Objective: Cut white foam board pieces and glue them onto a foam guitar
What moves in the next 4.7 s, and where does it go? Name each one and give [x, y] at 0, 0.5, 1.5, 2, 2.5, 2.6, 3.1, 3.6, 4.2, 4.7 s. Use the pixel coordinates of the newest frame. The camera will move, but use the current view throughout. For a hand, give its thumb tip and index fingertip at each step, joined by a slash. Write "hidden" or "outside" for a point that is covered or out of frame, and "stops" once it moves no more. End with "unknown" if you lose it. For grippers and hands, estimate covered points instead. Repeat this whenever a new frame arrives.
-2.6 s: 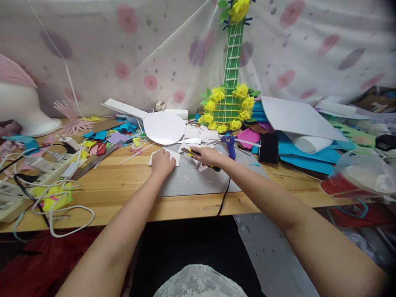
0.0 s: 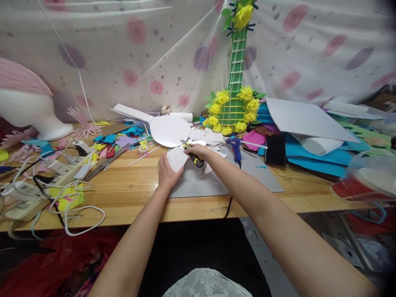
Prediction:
yellow and black utility knife: [193, 156] [187, 141] [182, 150] [176, 149] [174, 150] [177, 152] [195, 159] [195, 153] [199, 160] [195, 148]
left hand: [181, 167]/[166, 152] [182, 169]/[170, 155] [181, 165]/[172, 157] [170, 166]/[175, 160] [181, 165]/[177, 158] [181, 165]/[177, 158] [180, 164]/[177, 158] [187, 169]/[174, 156] [189, 170]/[170, 149] [189, 169]/[174, 153]
right hand: [184, 152]/[184, 150] [190, 148]/[188, 138] [183, 154]/[181, 148] [178, 151]/[173, 146] [178, 152]/[173, 149] [181, 153]/[176, 149] [197, 161]/[192, 156] [189, 158]/[189, 147] [184, 156]/[187, 158] [186, 153]/[187, 146]

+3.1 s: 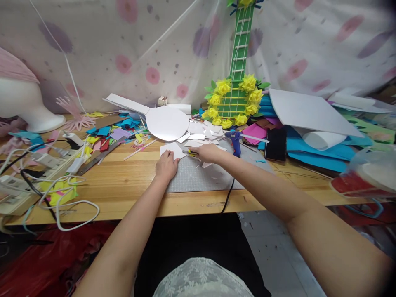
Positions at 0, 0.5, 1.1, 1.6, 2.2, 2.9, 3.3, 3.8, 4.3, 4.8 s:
yellow and black utility knife: [192, 153] [193, 147] [197, 154] [193, 141] [204, 127] [183, 148] [176, 149] [198, 157] [200, 150] [194, 147]
left hand: [177, 158]/[174, 152] [184, 163]/[171, 150] [186, 164]/[166, 142] [186, 164]/[171, 146] [178, 161]/[170, 149] [178, 159]/[179, 159] [178, 160]/[178, 160] [177, 160]/[178, 161] [180, 160]/[168, 143] [184, 161]/[173, 141]
right hand: [195, 156]/[189, 150] [187, 152]/[186, 141] [181, 150]/[184, 152] [183, 147]/[185, 140] [197, 130]/[203, 128] [183, 149]/[180, 143] [179, 152]/[175, 148] [200, 159]/[194, 155] [190, 150]/[193, 144] [184, 146]/[186, 142]

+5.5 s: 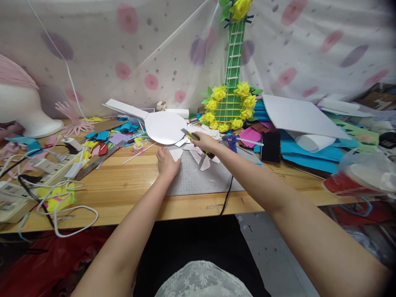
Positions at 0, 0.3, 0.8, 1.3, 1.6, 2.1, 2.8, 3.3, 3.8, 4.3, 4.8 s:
yellow and black utility knife: [194, 137] [177, 150] [177, 151] [201, 156] [203, 154] [191, 149] [206, 122] [177, 151] [185, 158] [203, 154] hidden
left hand: [180, 159]/[169, 148] [175, 162]/[176, 162] [176, 161]/[176, 161] [177, 161]/[176, 160] [177, 159]/[167, 152] [180, 160]/[168, 148] [179, 161]/[170, 154] [174, 162]/[177, 164] [173, 162]/[176, 163] [178, 162]/[173, 154] [179, 159]/[171, 147]
right hand: [191, 141]/[192, 136] [179, 151]/[177, 147] [181, 153]/[175, 148] [202, 160]/[197, 155] [197, 157]/[193, 153] [180, 149]/[183, 148] [200, 120]/[208, 124] [178, 154]/[174, 151] [187, 161]/[184, 157] [200, 163]/[194, 151] unknown

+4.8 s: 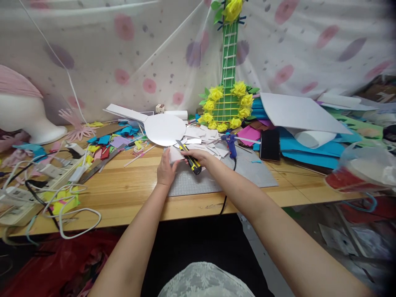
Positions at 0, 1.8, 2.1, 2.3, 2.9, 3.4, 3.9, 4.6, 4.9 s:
yellow and black utility knife: hidden [210, 149] [210, 151] [210, 151] [210, 151] [213, 149] [216, 154] [204, 152] [205, 147]
white foam guitar cutout: [163, 130] hidden [150, 141] stops
long white foam board strip: hidden [194, 130] [194, 130] [192, 130] [181, 117] [170, 126] [174, 128] [162, 140] [163, 165]

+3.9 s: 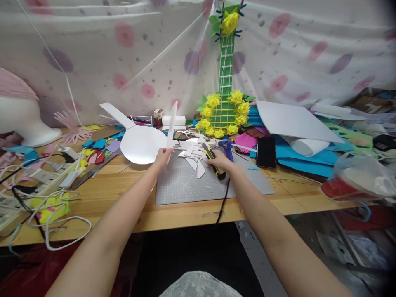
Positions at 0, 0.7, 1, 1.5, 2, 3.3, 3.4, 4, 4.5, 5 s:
yellow and black utility knife: [213, 161] [200, 159] [202, 153] [187, 153] [186, 152] [193, 162] [195, 162] [201, 159] [188, 157] [185, 155]
long white foam board strip: [171, 134] [159, 146] [159, 172] [157, 175] [156, 173] [155, 174] [155, 174] [154, 176] [176, 187] [181, 185]
left hand: [173, 149]/[170, 151] [150, 166]/[144, 155] [136, 186]/[142, 170] [176, 177]/[178, 169] [175, 173]/[176, 166] [177, 170]/[177, 168] [177, 170]/[177, 168] [174, 171]/[175, 167] [182, 168]/[177, 165] [178, 171]/[176, 165]
right hand: [207, 163]/[208, 159] [192, 160]/[194, 156] [195, 152]/[196, 147] [184, 158]/[185, 152] [184, 157]/[185, 152] [195, 166]/[191, 164] [198, 167]/[193, 164] [198, 163]/[194, 158] [189, 160]/[187, 155] [188, 160]/[186, 152]

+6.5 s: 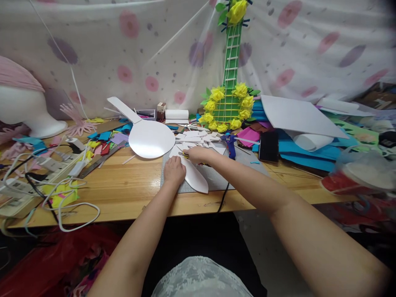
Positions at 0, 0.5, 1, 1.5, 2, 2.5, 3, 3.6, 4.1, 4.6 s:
yellow and black utility knife: [186, 156] [205, 162] [207, 150] [201, 149] [198, 145] [196, 142] [174, 154] [195, 158] [210, 160] [203, 154]
long white foam board strip: [189, 171] [189, 171] [190, 171] [179, 173] [170, 164] [164, 164] [164, 165] [164, 164] [164, 164] [164, 170]
left hand: [181, 165]/[181, 162] [180, 164]/[180, 162] [192, 164]/[180, 155] [187, 166]/[175, 149] [178, 161]/[174, 140] [173, 166]/[178, 164] [175, 167]/[174, 165] [175, 167]/[174, 165] [174, 167]/[174, 166] [176, 163]/[165, 159]
right hand: [194, 161]/[184, 155] [208, 166]/[198, 161] [204, 154]/[200, 144] [192, 150]/[195, 148] unknown

